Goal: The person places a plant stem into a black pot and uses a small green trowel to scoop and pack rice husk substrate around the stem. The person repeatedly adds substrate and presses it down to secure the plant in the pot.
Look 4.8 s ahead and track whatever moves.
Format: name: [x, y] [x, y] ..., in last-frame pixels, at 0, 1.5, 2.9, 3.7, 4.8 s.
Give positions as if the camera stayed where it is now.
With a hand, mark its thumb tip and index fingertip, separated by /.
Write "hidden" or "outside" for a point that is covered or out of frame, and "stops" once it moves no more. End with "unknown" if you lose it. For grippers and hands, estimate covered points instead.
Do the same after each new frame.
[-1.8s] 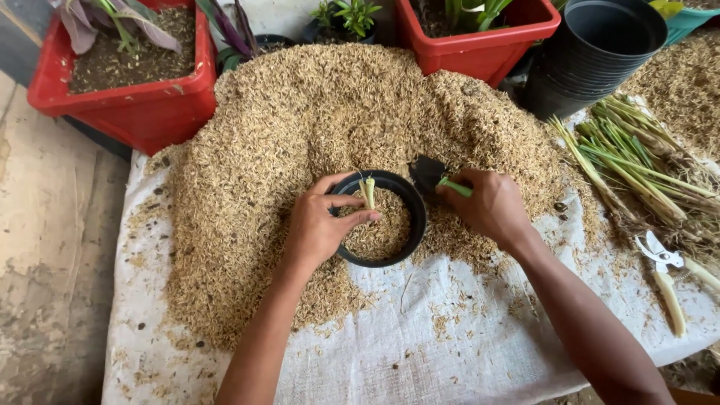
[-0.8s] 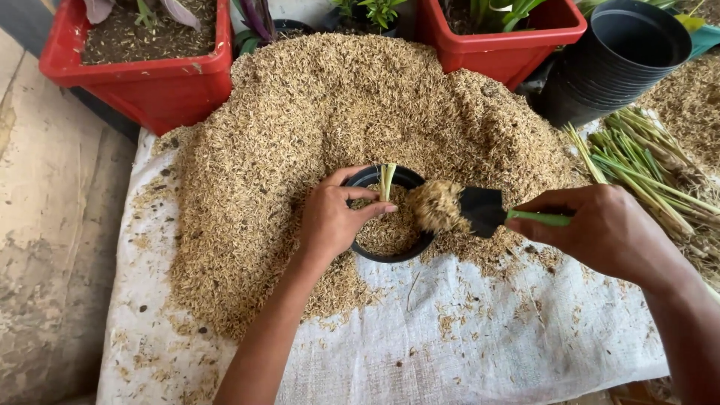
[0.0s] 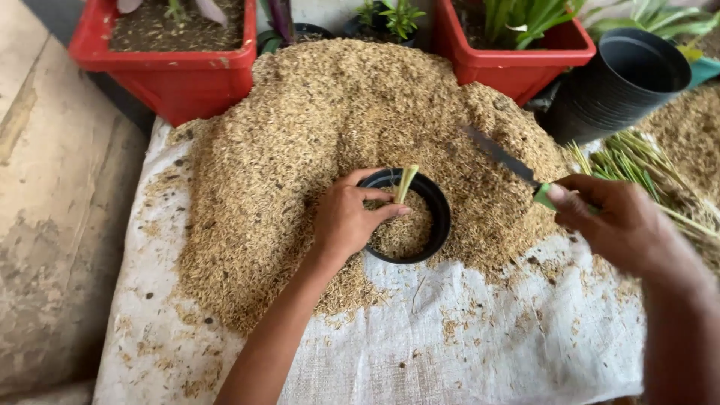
small trowel with green handle and black blade: [529, 180] [461, 219] [459, 217] [444, 238] [477, 196]
right hand: [549, 197]/[551, 220] [412, 232]/[417, 213] [414, 243]/[426, 226] [405, 242]/[407, 226] [424, 208]/[431, 192]

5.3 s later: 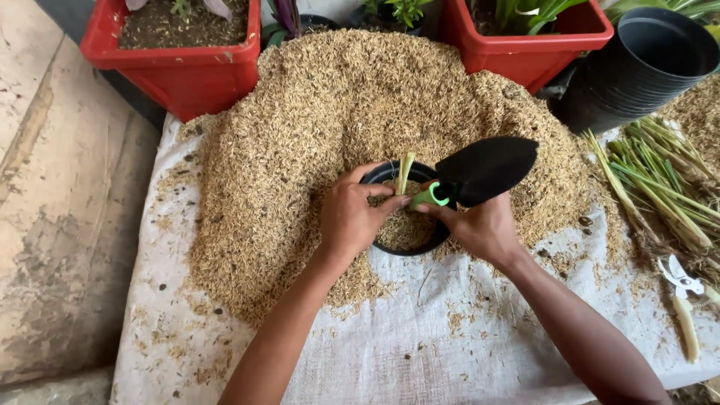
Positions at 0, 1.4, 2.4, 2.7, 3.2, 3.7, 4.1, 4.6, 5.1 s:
small trowel with green handle and black blade: [467, 180] [443, 218] [482, 193] [458, 199] [462, 190] [467, 198] [443, 230] [438, 216] [462, 204]
right hand: [419, 208]/[426, 191] [398, 247]/[407, 227] [424, 209]/[435, 200] [417, 218]/[432, 206] [423, 209]/[429, 194] [427, 215]/[434, 199] [409, 243]/[411, 223] [409, 238]/[412, 219] [411, 235]/[420, 218]

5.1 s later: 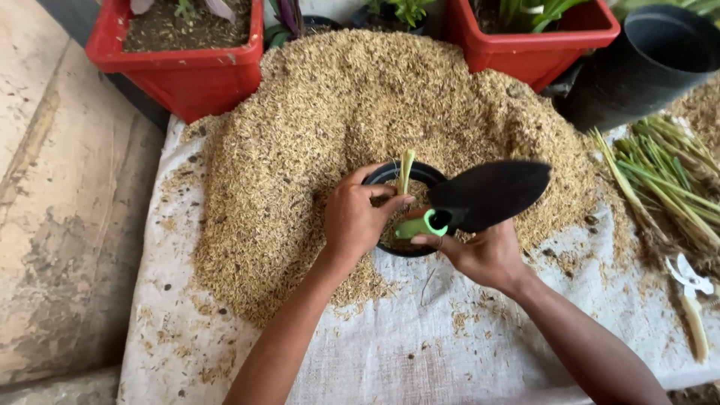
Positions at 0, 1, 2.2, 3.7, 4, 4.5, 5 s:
small trowel with green handle and black blade: [466, 205] [473, 211] [474, 176] [519, 199] [586, 184] [586, 161] [505, 197]
short pale green plant stem: [405, 174] [404, 174] [404, 176] [405, 180] [408, 182] [407, 184] [407, 190]
left hand: [408, 197]/[396, 194] [411, 197]/[395, 196] [408, 198]/[394, 196] [412, 200]/[396, 198] [421, 203]/[400, 190] [409, 269]/[366, 161] [431, 273]/[366, 183]
right hand: [414, 236]/[423, 219] [424, 221]/[430, 213] [423, 201]/[435, 176] [453, 210]/[463, 192] [549, 176]/[543, 168] [545, 172]/[530, 168] [521, 223]/[527, 215]

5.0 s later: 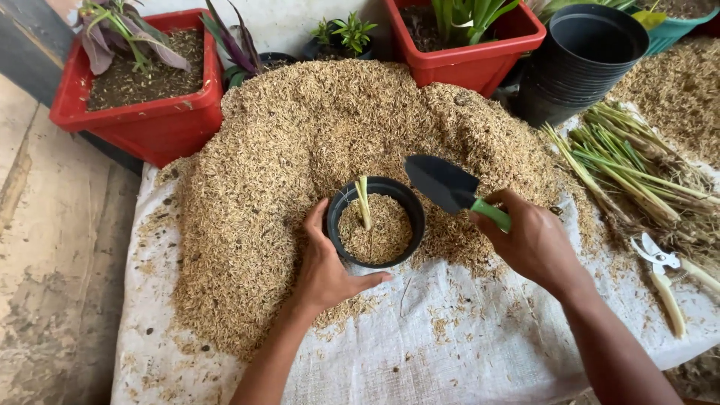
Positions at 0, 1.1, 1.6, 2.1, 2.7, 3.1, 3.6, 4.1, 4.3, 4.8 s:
small trowel with green handle and black blade: [459, 196] [447, 170] [483, 201] [435, 239] [437, 229] [483, 190] [481, 171] [443, 205] [441, 217] [429, 243]
short pale green plant stem: [363, 201] [363, 209] [369, 209] [371, 207] [371, 211] [370, 210] [378, 215] [388, 219] [385, 214] [379, 210]
left hand: [395, 278]/[325, 200] [393, 266]/[320, 199] [390, 270]/[322, 202] [390, 270]/[325, 203] [386, 270]/[325, 204] [386, 270]/[327, 204] [392, 270]/[337, 203] [406, 269]/[340, 209] stops
right hand: [476, 219]/[483, 210] [459, 182]/[465, 179] [506, 224]/[511, 209] [460, 249]/[460, 240] [457, 234]/[460, 234] [506, 219]/[518, 236] [432, 231]/[435, 203] [411, 251]/[415, 231] [412, 255]/[414, 238] [399, 260]/[405, 239]

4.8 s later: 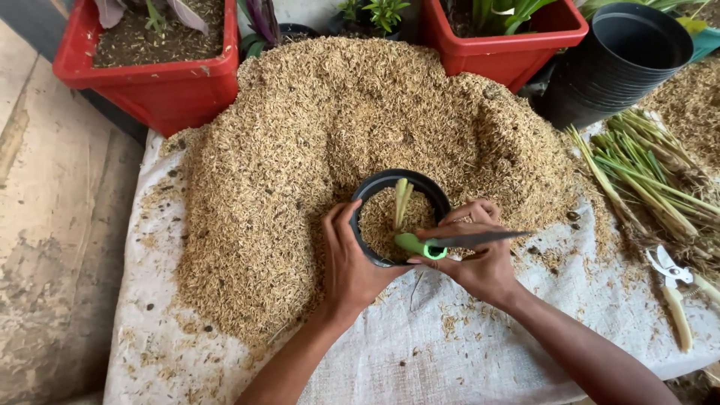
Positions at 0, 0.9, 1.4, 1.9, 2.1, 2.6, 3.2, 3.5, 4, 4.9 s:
small trowel with green handle and black blade: [452, 242] [473, 215] [504, 190] [511, 163] [507, 185] [452, 152] [509, 187] [506, 230] [469, 235] [522, 219]
left hand: [422, 262]/[359, 200] [420, 265]/[360, 201] [421, 265]/[360, 195] [413, 270]/[340, 194] [412, 270]/[342, 194] [417, 270]/[346, 189] [416, 269]/[341, 194] [416, 270]/[341, 196] [418, 271]/[342, 195] [410, 274]/[346, 194]
right hand: [418, 257]/[427, 236] [429, 239]/[443, 229] [444, 229]/[451, 215] [519, 186]/[540, 180] [521, 204]/[533, 196] [457, 166]/[469, 159] [532, 206]/[537, 187] [536, 248]/[525, 223] [496, 235]/[482, 230] [554, 234]/[544, 214]

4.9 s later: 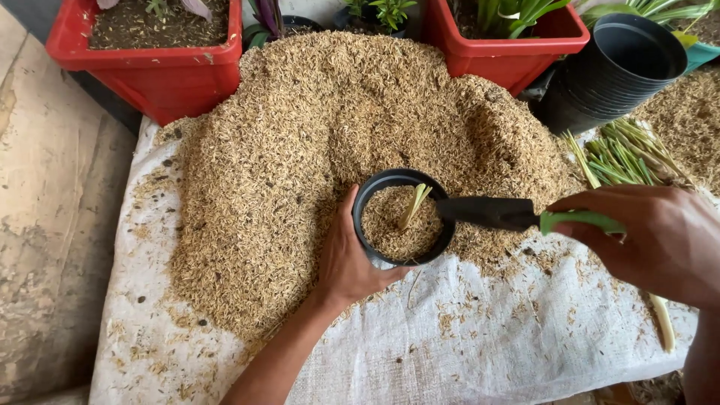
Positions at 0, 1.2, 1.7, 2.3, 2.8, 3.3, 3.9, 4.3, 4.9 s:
small trowel with green handle and black blade: [526, 217] [510, 212] [461, 229] [444, 241] [479, 189] [460, 192] [484, 194] [449, 211] [437, 248]
short pale green plant stem: [415, 206] [423, 204] [407, 182] stops
left hand: [414, 270]/[352, 189] [432, 239]/[417, 201] [414, 213]/[403, 208] stops
right hand: [558, 233]/[548, 213] [451, 238]/[454, 214] [436, 251]/[438, 244] [417, 255]/[436, 267] [433, 217]/[446, 208] [429, 211]/[443, 203] [450, 224]/[464, 212] [428, 245]/[436, 230] [412, 260]/[416, 247]

